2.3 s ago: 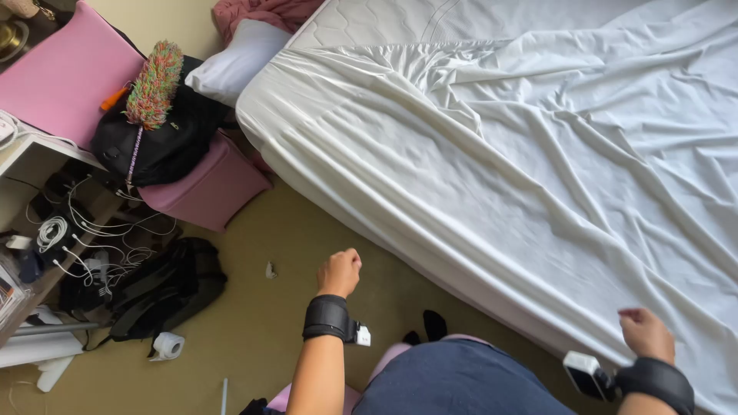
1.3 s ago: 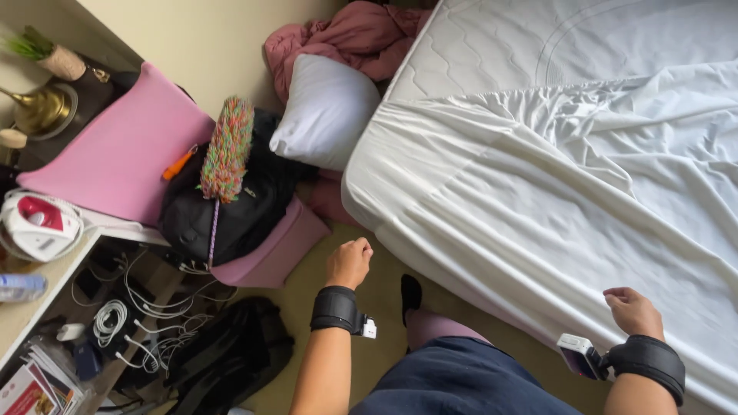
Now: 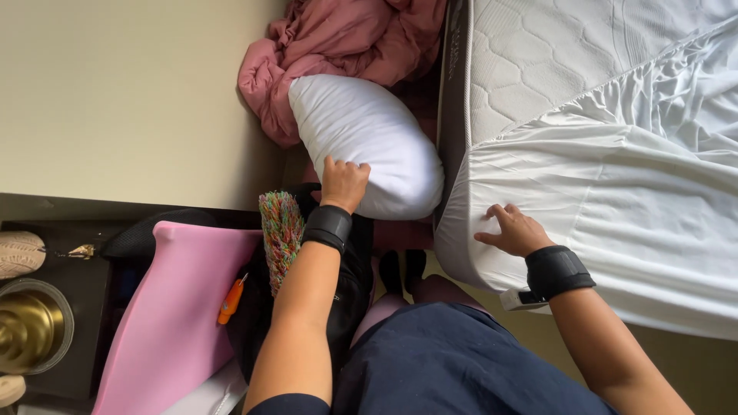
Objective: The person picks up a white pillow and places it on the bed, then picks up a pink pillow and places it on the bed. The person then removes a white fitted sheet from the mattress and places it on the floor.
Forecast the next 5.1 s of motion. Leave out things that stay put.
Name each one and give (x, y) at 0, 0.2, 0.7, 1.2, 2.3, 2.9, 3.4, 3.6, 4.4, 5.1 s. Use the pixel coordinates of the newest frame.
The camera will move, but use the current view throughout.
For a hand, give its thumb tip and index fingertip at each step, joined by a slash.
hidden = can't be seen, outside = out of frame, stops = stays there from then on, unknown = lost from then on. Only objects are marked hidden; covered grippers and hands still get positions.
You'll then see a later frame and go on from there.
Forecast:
white pillow: (369, 144) (375, 143) (382, 129) hidden (575, 189) outside outside outside outside outside
left hand: (359, 171)/(361, 173) (337, 138)/(341, 138) (299, 79)/(312, 72) (651, 241)/outside (397, 182)/(358, 160) (620, 181)/(597, 170) outside outside outside outside
right hand: (476, 238)/(488, 217) (465, 230)/(480, 201) (452, 147)/(464, 125) unknown

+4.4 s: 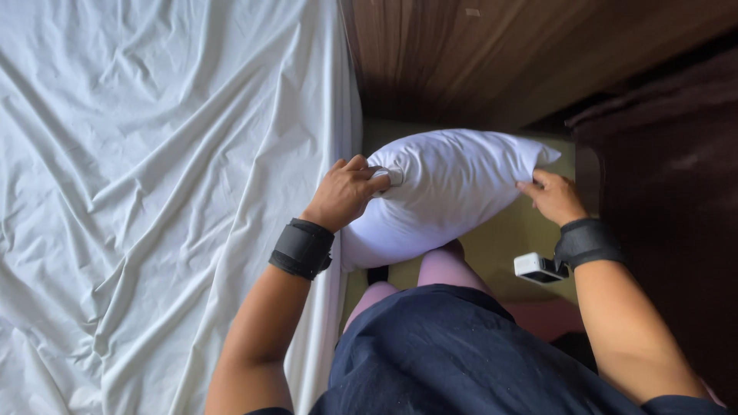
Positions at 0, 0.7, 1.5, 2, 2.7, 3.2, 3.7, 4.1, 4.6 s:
white pillow: (444, 190) (442, 153) (409, 162) stops
left hand: (376, 191)/(385, 191) (377, 127)/(385, 121) outside outside outside outside outside outside outside
right hand: (518, 185)/(527, 188) (508, 128)/(510, 130) (391, 231)/(389, 225) (314, 373)/(311, 360) outside outside outside outside outside

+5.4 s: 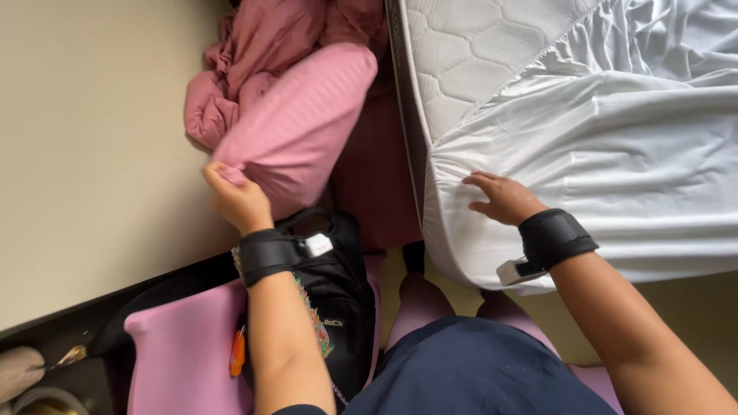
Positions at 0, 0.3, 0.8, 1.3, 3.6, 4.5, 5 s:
pink pillow: (300, 129) (298, 118) (406, 214) (416, 240) outside outside outside
left hand: (233, 179)/(227, 168) (218, 198)/(214, 185) outside outside/(436, 414) outside outside (717, 334)/(704, 328)
right hand: (471, 207)/(463, 182) (493, 219)/(484, 189) (569, 237)/(559, 206) (568, 320)/(574, 310) outside outside outside

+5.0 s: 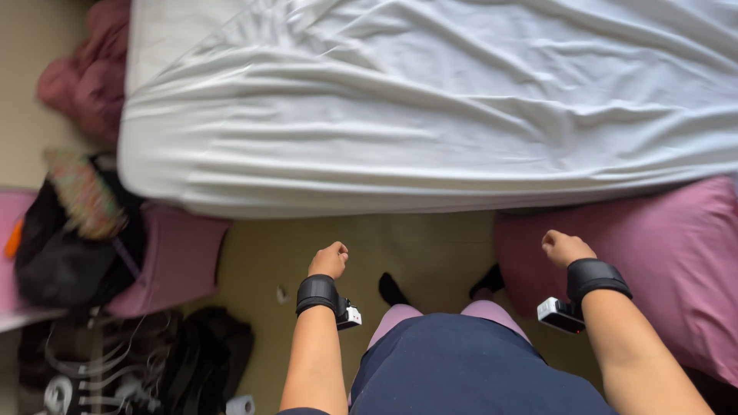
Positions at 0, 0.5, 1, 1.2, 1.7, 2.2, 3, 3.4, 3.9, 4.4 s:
pink pillow: hidden (223, 150) (223, 150) (223, 150) (223, 150) (223, 150) (223, 150) (223, 150) (237, 160) (239, 155)
left hand: (345, 256)/(344, 253) (255, 312)/(256, 312) (196, 273)/(198, 275) (183, 252)/(186, 254) (146, 199)/(147, 200) (158, 174)/(162, 173) (203, 118)/(205, 117) (230, 111)/(233, 110) (258, 111)/(260, 105) (238, 118)/(243, 114)
right hand: (543, 247)/(544, 245) (380, 208)/(381, 205) (303, 169)/(307, 167) (264, 166)/(268, 164) (186, 168)/(193, 153) (159, 148)/(153, 121) (142, 104)/(145, 77) (157, 116)/(161, 93) (178, 96)/(178, 94) (175, 115)/(178, 95)

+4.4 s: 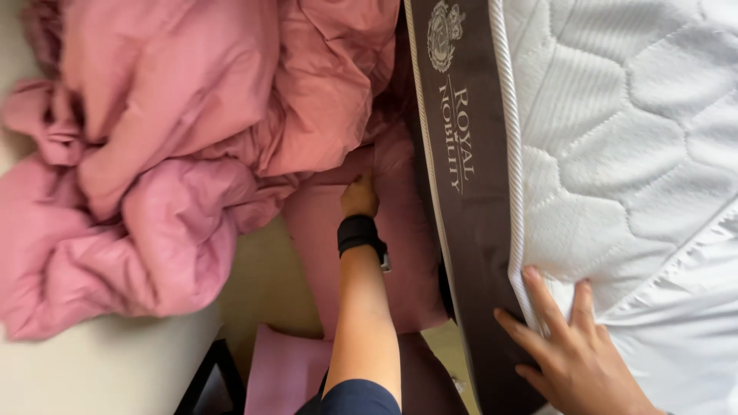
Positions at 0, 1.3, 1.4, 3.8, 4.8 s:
pink pillow: (363, 236) hidden hidden outside outside
right hand: (522, 371)/(494, 310) outside outside outside unknown

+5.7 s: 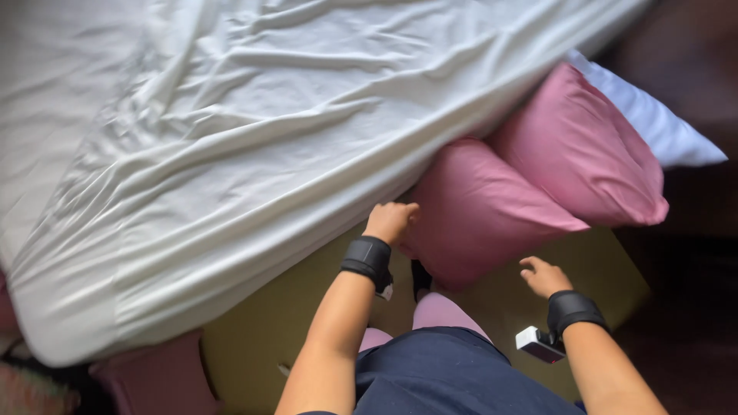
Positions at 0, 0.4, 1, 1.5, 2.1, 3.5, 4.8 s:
white fitted sheet: (300, 133) (300, 133) (300, 133) (300, 133) (300, 133) (115, 189) (33, 137)
left hand: (406, 219)/(412, 219) (256, 318)/(256, 315) outside outside (24, 321)/(28, 318) (45, 206)/(51, 200) outside
right hand: (522, 272)/(522, 261) (446, 250)/(445, 242) (364, 261)/(365, 257) (288, 229)/(294, 228) (188, 278)/(193, 254) (78, 230)/(98, 228) outside

